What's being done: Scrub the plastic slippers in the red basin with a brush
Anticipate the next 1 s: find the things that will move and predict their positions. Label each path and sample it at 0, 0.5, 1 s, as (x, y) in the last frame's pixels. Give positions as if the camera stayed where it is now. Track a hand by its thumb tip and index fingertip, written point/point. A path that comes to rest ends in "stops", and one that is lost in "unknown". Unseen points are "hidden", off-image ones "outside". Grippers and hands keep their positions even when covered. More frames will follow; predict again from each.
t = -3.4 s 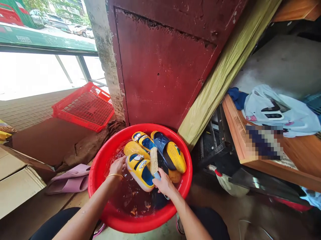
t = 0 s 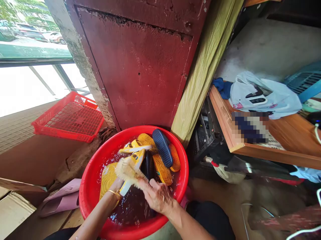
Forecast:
scrub brush with blue handle: (131, 175) (156, 153) (157, 164)
yellow and blue cartoon slipper: hidden (130, 170) (117, 158)
right hand: (147, 190)/(140, 176) (160, 172)/(158, 161) (156, 185)/(159, 167)

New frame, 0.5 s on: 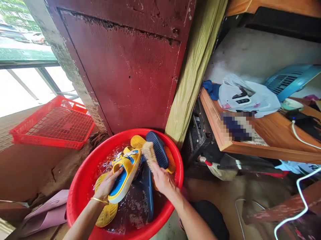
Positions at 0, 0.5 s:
scrub brush with blue handle: (150, 156) (152, 167)
yellow and blue cartoon slipper: (124, 175) (109, 163)
left hand: (122, 167)/(123, 164) (116, 168)/(108, 161)
right hand: (155, 175)/(152, 164) (152, 189)/(154, 170)

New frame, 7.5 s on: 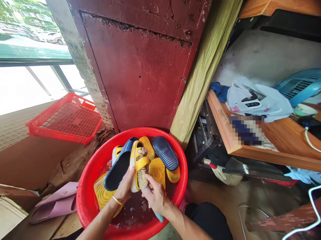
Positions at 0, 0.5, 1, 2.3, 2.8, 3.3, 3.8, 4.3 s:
scrub brush with blue handle: (145, 185) (142, 192) (151, 183) (154, 176) (157, 176) (152, 193) (147, 190) (169, 170)
yellow and blue cartoon slipper: (139, 165) (137, 166) (141, 169) (138, 174) (143, 179) (142, 176) (141, 172) (135, 168)
left hand: (136, 166)/(140, 164) (134, 165)/(139, 165) (140, 168)/(145, 168) (137, 172)/(140, 173) (142, 176)/(140, 176) unknown
right hand: (145, 189)/(142, 177) (145, 202)/(139, 194) (151, 187)/(148, 177) (154, 185)/(151, 184) (158, 187)/(154, 181) (160, 206)/(152, 204) (152, 199)/(148, 199) (172, 180)/(167, 171)

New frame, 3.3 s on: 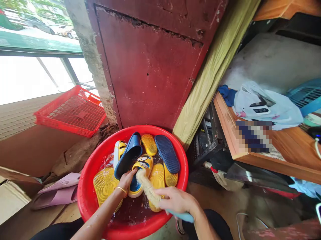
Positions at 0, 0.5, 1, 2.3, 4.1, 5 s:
scrub brush with blue handle: (151, 191) (147, 188) (170, 170) (160, 164) (151, 185) (158, 156)
yellow and blue cartoon slipper: (143, 173) (142, 169) (137, 165) hidden hidden hidden
small yellow and teal clog: (156, 181) (156, 181) (156, 181) (144, 166) (153, 169) (158, 168)
right hand: (159, 205)/(151, 202) (151, 198)/(147, 197) (172, 180)/(168, 170) (160, 175)/(158, 165) (149, 184)/(143, 179) (163, 175)/(160, 163)

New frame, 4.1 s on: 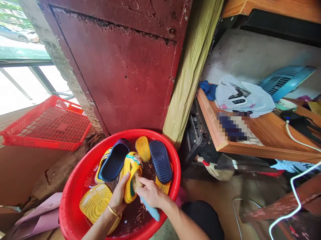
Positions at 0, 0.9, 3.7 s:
scrub brush with blue handle: (141, 191) (147, 159) (135, 164)
small yellow and teal clog: (132, 176) (135, 175) (125, 178)
left hand: (132, 174)/(137, 173) (132, 177)/(131, 166) (118, 189)/(120, 185)
right hand: (139, 191)/(133, 186) (154, 178)/(150, 167) (145, 182)/(141, 170)

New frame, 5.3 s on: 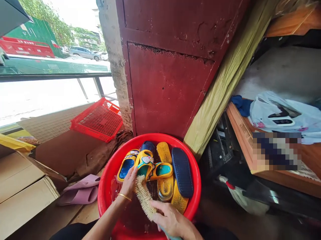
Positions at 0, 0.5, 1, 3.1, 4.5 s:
scrub brush with blue handle: (146, 200) (152, 201) (151, 180) (179, 161) (165, 175)
small yellow and teal clog: (144, 165) (149, 164) (155, 163) (136, 155) (131, 162)
right hand: (153, 214)/(147, 205) (156, 210)/(149, 208) (164, 193)/(160, 179) (181, 174)/(179, 164) (169, 188)/(166, 176)

